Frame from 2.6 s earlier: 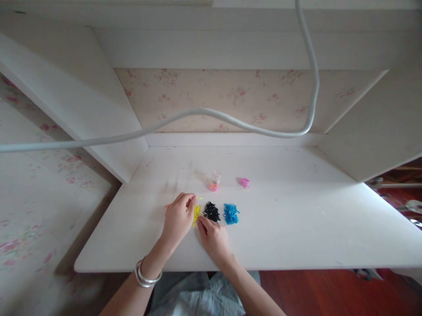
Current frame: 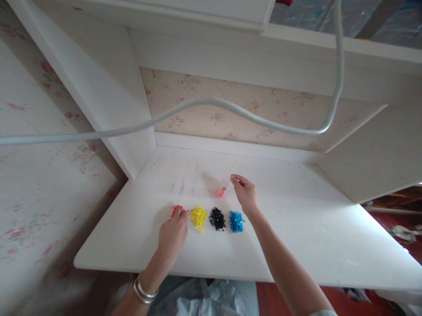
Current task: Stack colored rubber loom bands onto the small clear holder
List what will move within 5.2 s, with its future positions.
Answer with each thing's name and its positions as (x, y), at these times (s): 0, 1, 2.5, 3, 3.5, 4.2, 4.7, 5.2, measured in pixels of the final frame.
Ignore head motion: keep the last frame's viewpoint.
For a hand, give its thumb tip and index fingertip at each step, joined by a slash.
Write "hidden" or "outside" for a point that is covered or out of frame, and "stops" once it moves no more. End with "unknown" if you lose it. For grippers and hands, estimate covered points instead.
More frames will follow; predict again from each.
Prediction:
yellow loom band: hidden hidden (211, 226) (231, 183) hidden hidden hidden hidden
left hand: (185, 217)/(186, 214) (191, 207)/(189, 209) (220, 186)/(219, 189) (197, 234)/(196, 230) (199, 229)/(199, 230) (193, 230)/(193, 232) (199, 231)/(197, 229) (202, 231)/(198, 233)

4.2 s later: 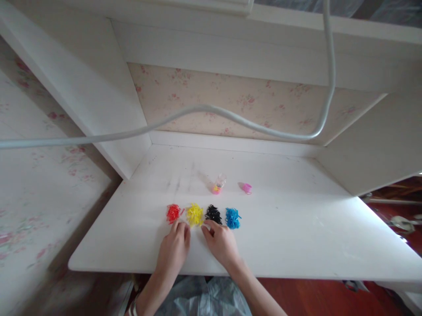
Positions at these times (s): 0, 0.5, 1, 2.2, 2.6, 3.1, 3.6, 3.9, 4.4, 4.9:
yellow loom band: hidden hidden hidden (187, 222) (190, 214) (212, 185) (222, 176) hidden hidden hidden
left hand: (188, 228)/(188, 231) (193, 229)/(192, 227) (197, 230)/(193, 231) (186, 228)/(187, 225) (188, 217)/(188, 213) (209, 185)/(209, 182) (221, 174)/(223, 170) (218, 175)/(221, 172) (190, 221)/(191, 219) (190, 226)/(191, 225)
right hand: (206, 226)/(203, 224) (206, 226)/(203, 230) (226, 214)/(221, 213) (229, 177)/(226, 176) (214, 217)/(210, 215) (205, 227)/(202, 231) (205, 228)/(202, 229) (205, 227)/(202, 224) (205, 226)/(201, 225) (207, 224)/(202, 221)

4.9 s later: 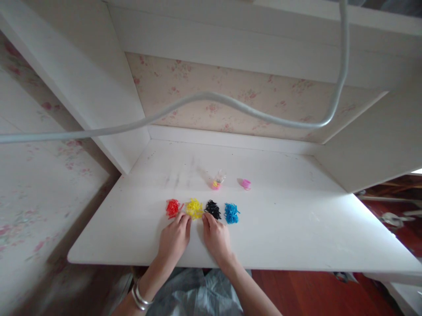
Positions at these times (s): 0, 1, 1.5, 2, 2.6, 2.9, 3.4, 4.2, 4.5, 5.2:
yellow loom band: hidden hidden (185, 216) (198, 191) (222, 171) hidden hidden hidden hidden hidden
yellow loom band: hidden hidden hidden hidden hidden hidden (207, 210) (225, 187) (225, 173) (222, 172)
yellow loom band: hidden hidden hidden hidden hidden hidden (199, 212) (187, 226) stops
left hand: (189, 221)/(190, 220) (185, 220)/(186, 217) (182, 219)/(184, 217) (194, 194)/(196, 195) (221, 172)/(223, 171) (219, 172)/(222, 171) (199, 213)/(199, 209) (188, 225)/(189, 227) (188, 228)/(188, 227) (186, 229)/(187, 229)
right hand: (206, 218)/(202, 216) (207, 216)/(202, 212) (200, 212)/(195, 215) (200, 220)/(195, 220) (201, 221)/(198, 224) (202, 221)/(197, 222) (210, 210)/(202, 214) (227, 188)/(224, 189) (230, 171)/(229, 173) (227, 171)/(225, 173)

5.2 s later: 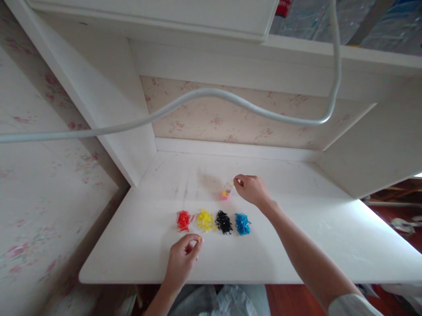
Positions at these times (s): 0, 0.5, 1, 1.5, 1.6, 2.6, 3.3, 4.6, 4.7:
yellow loom band: (200, 240) (202, 235) (226, 192) (234, 182) (235, 182) hidden hidden hidden hidden
left hand: (201, 242)/(201, 242) (203, 236)/(202, 235) (226, 195)/(227, 195) (234, 181)/(235, 182) (235, 181)/(236, 182) (223, 205)/(224, 205) (204, 235)/(205, 233) (199, 232)/(199, 231) (199, 232)/(199, 231)
right hand: (237, 181)/(235, 183) (242, 189)/(238, 191) (215, 240)/(211, 229) (216, 239)/(212, 233) (216, 239)/(214, 238) (219, 236)/(215, 239) (238, 208)/(233, 209) (220, 232)/(217, 230) (220, 232)/(217, 231)

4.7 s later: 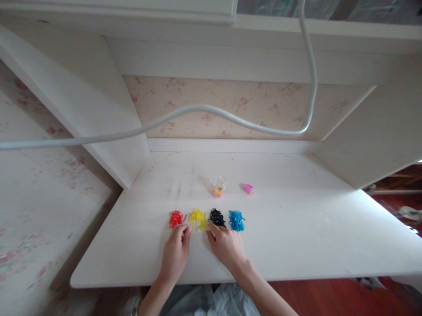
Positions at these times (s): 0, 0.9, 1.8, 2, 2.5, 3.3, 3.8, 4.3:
yellow loom band: hidden (210, 236) (215, 230) (226, 204) (225, 177) hidden hidden hidden
yellow loom band: hidden hidden hidden hidden hidden (195, 226) (205, 212) (223, 178)
left hand: (189, 231)/(190, 230) (216, 181)/(217, 181) (203, 210)/(204, 206) (199, 233)/(200, 227) (196, 232)/(197, 229) (192, 230)/(193, 228) (203, 211)/(201, 209) (220, 179)/(221, 175)
right hand: (211, 231)/(209, 229) (217, 238)/(211, 240) (220, 231)/(215, 232) (230, 206)/(227, 207) (229, 176)/(227, 178) (214, 222)/(210, 224) (208, 232)/(206, 235) (211, 231)/(206, 228)

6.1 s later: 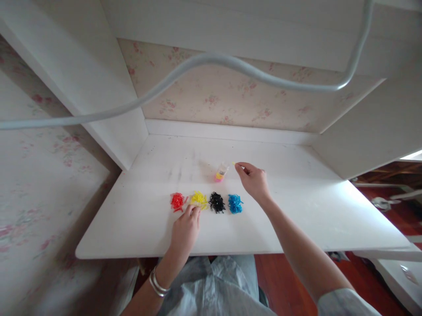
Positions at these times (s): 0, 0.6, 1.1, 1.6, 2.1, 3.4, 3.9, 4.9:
yellow loom band: hidden hidden hidden hidden hidden (215, 201) (228, 166) hidden
left hand: (197, 213)/(200, 210) (197, 211)/(198, 211) (200, 211)/(199, 208) (199, 208)/(200, 206) (215, 178)/(215, 179) (202, 213)/(201, 208) (197, 210)/(199, 210) (195, 208)/(196, 206)
right hand: (239, 165)/(236, 167) (230, 165)/(227, 165) (227, 179)/(224, 179) (210, 213)/(207, 209) (212, 213)/(209, 215) (219, 201)/(215, 201) (231, 166)/(230, 166) (207, 213)/(205, 210)

